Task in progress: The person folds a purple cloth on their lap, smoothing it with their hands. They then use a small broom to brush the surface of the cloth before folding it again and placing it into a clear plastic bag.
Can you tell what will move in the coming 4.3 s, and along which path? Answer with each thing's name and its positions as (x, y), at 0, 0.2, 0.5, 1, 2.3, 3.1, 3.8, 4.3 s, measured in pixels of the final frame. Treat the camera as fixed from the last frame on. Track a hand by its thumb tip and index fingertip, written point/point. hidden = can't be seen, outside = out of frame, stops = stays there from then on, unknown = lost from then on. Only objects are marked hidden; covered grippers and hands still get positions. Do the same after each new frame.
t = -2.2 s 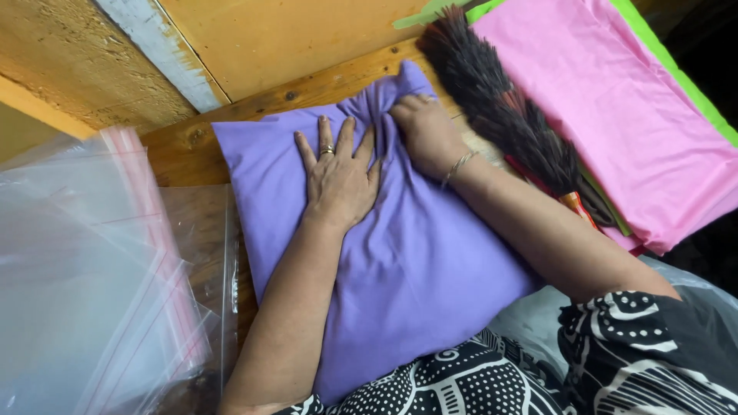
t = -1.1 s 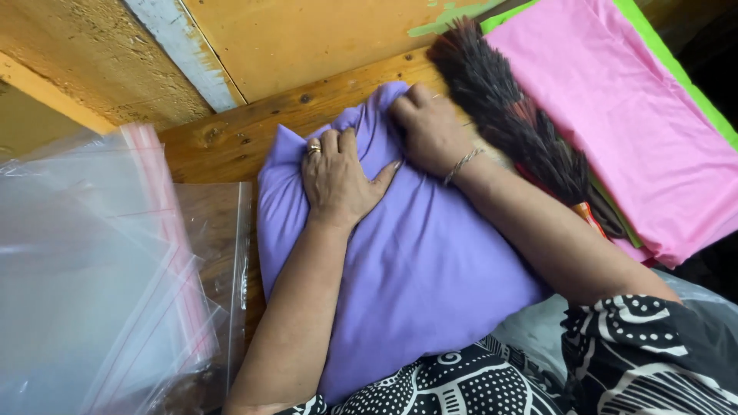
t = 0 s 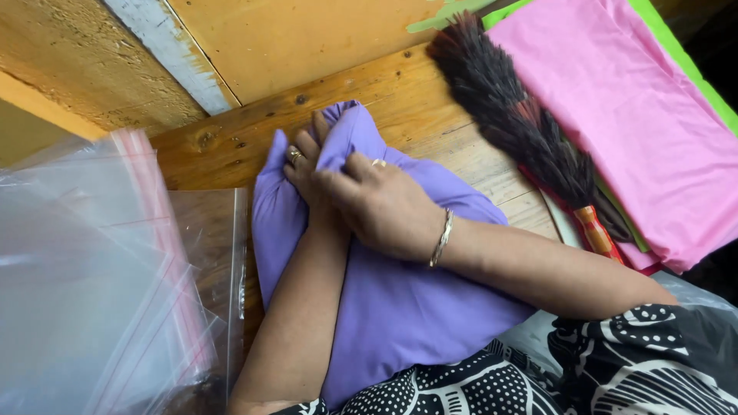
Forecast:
purple cloth cushion: (386, 265) (387, 246) (388, 245) (400, 233) (393, 225) (388, 213) (396, 225) (403, 247)
left hand: (336, 141)/(315, 122) (347, 154)/(319, 125) (361, 140)/(334, 109) (376, 143)/(349, 104) (330, 137)/(309, 137) (300, 183)/(243, 146) (337, 157)/(301, 140) (301, 151)/(288, 131)
right hand: (344, 190)/(322, 160) (393, 130)/(377, 105) (396, 140)/(422, 126) (440, 108)/(471, 107) (449, 179)/(488, 136) (416, 143)/(425, 90) (419, 159)/(415, 135) (427, 154)/(424, 124)

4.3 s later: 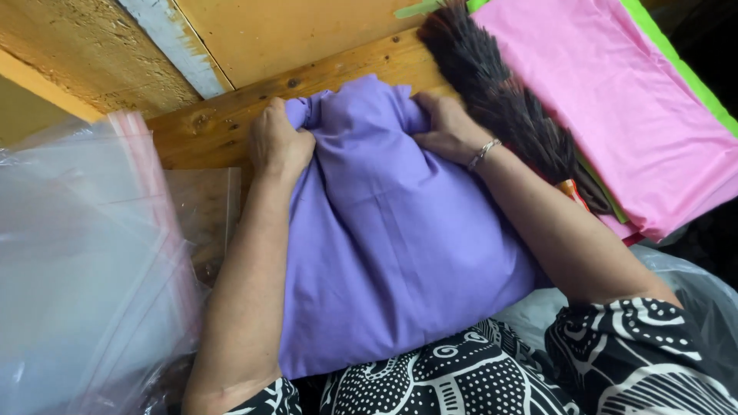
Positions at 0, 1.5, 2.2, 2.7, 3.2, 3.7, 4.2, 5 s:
purple cloth cushion: (392, 228) (367, 231) (362, 230) (373, 207) (349, 200) (345, 184) (359, 188) (387, 199)
left hand: (294, 136)/(281, 117) (374, 145)/(368, 120) (373, 159)/(359, 118) (369, 128)/(342, 102) (396, 150)/(373, 114) (370, 135)/(357, 100) (380, 138)/(340, 104) (364, 154)/(315, 124)
right hand: (415, 138)/(411, 110) (393, 142)/(396, 131) (390, 232)/(375, 206) (478, 164)/(512, 172) (445, 190)/(445, 186) (407, 281)/(387, 252) (529, 173)/(535, 157) (440, 152)/(445, 105)

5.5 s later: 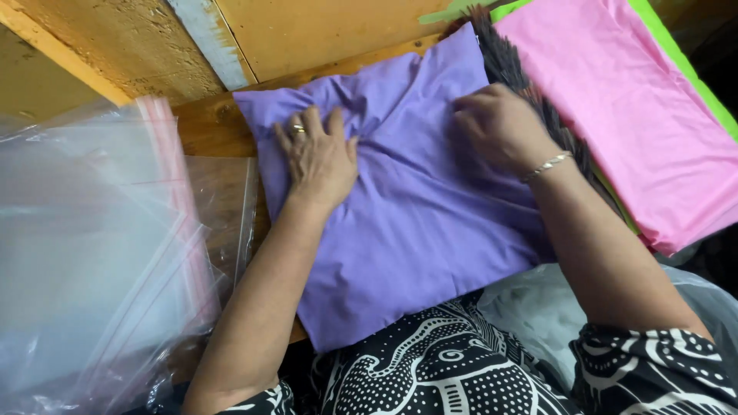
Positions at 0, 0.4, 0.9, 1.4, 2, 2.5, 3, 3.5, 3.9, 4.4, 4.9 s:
purple cloth cushion: (398, 187) (404, 184) (389, 178) (393, 175) (387, 176) (374, 195) (373, 192) (373, 193) (373, 195) (380, 195) (407, 170)
black feather duster with orange handle: (548, 118) (536, 123) (387, 226) (393, 177) (527, 102) (384, 194) (380, 206) (469, 143) (533, 122) (535, 142) (535, 142)
left hand: (359, 144)/(337, 116) (447, 198)/(406, 143) (475, 239)/(468, 185) (441, 206)/(400, 169) (383, 191)/(395, 181) (406, 189)/(369, 153) (409, 189)/(362, 156) (409, 190)/(362, 149) (361, 162)/(333, 165) (288, 145)/(275, 138) (314, 124)/(276, 104)
right hand: (461, 123)/(459, 112) (557, 150)/(562, 147) (455, 205)/(425, 185) (448, 212)/(440, 176) (543, 153)/(558, 106) (445, 181)/(409, 170) (453, 221)/(413, 190) (526, 194)/(506, 158) (549, 147)/(554, 125) (467, 142)/(485, 143) (496, 113)/(541, 60)

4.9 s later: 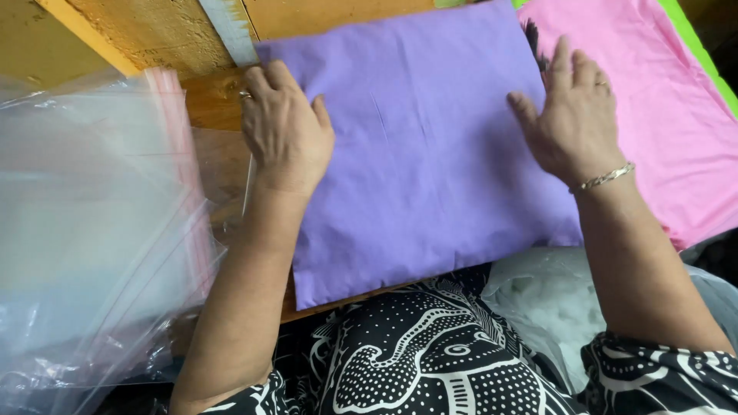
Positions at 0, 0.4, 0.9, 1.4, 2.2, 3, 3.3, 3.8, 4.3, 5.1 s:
purple cloth cushion: (415, 150) (415, 145) (417, 144) (417, 144) (417, 144) (417, 144) (414, 138) (414, 138) (427, 161) (460, 134)
clear plastic zip bag: (217, 202) (217, 202) (217, 202) (186, 243) (208, 206) (213, 190) (220, 191) (218, 184) (217, 184) (226, 187)
left hand: (323, 99)/(284, 76) (390, 138)/(358, 98) (286, 136)/(275, 146) (269, 224)/(232, 224) (279, 156)/(286, 163) (273, 160)/(281, 159) (335, 159)/(283, 152) (344, 170)/(278, 136) (339, 167)/(285, 129) (295, 174)/(285, 140)
right hand: (509, 96)/(559, 42) (482, 154)/(504, 110) (436, 212)/(434, 161) (368, 250)/(346, 205) (271, 150)/(302, 181) (313, 132)/(334, 146) (409, 81)/(382, 55) (407, 81)/(393, 46) (412, 250)/(404, 169) (484, 133)/(458, 100)

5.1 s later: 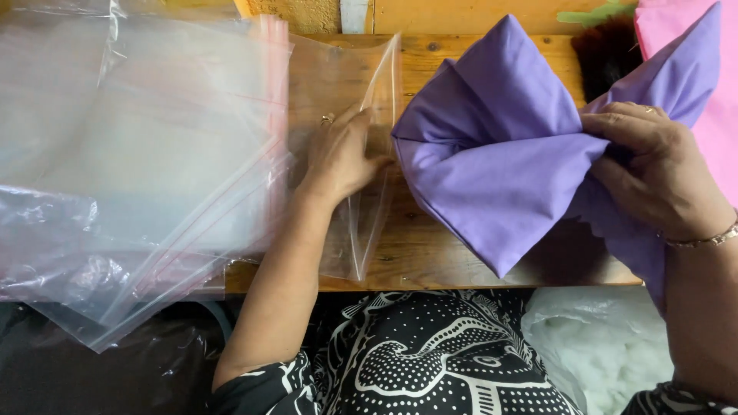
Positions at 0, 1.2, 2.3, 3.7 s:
purple cloth cushion: (559, 156) (549, 139) (544, 167) (557, 179)
clear plastic zip bag: (317, 150) (327, 151) (334, 153) (389, 112)
left hand: (378, 154)/(378, 119) (399, 151)/(395, 120) (373, 140)/(386, 67) (481, 81)/(498, 32)
right hand: (594, 161)/(577, 121) (613, 142)/(578, 78) (506, 176)/(460, 148) (480, 229)/(496, 158)

